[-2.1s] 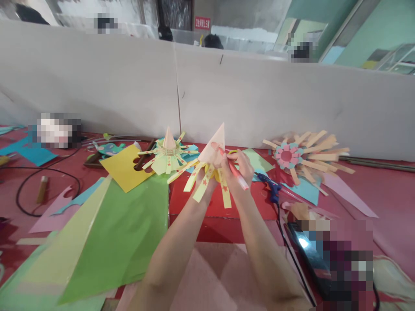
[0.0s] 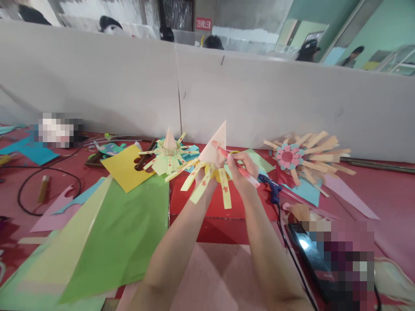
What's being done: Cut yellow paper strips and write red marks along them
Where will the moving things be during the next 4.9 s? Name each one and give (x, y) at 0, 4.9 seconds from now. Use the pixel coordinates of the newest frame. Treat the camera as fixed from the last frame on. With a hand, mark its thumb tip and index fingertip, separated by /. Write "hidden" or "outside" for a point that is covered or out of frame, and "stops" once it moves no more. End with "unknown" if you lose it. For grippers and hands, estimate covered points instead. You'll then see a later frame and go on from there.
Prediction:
red marker pen: (239, 168) (252, 165)
right hand: (230, 158)/(230, 160) (240, 155)/(242, 165)

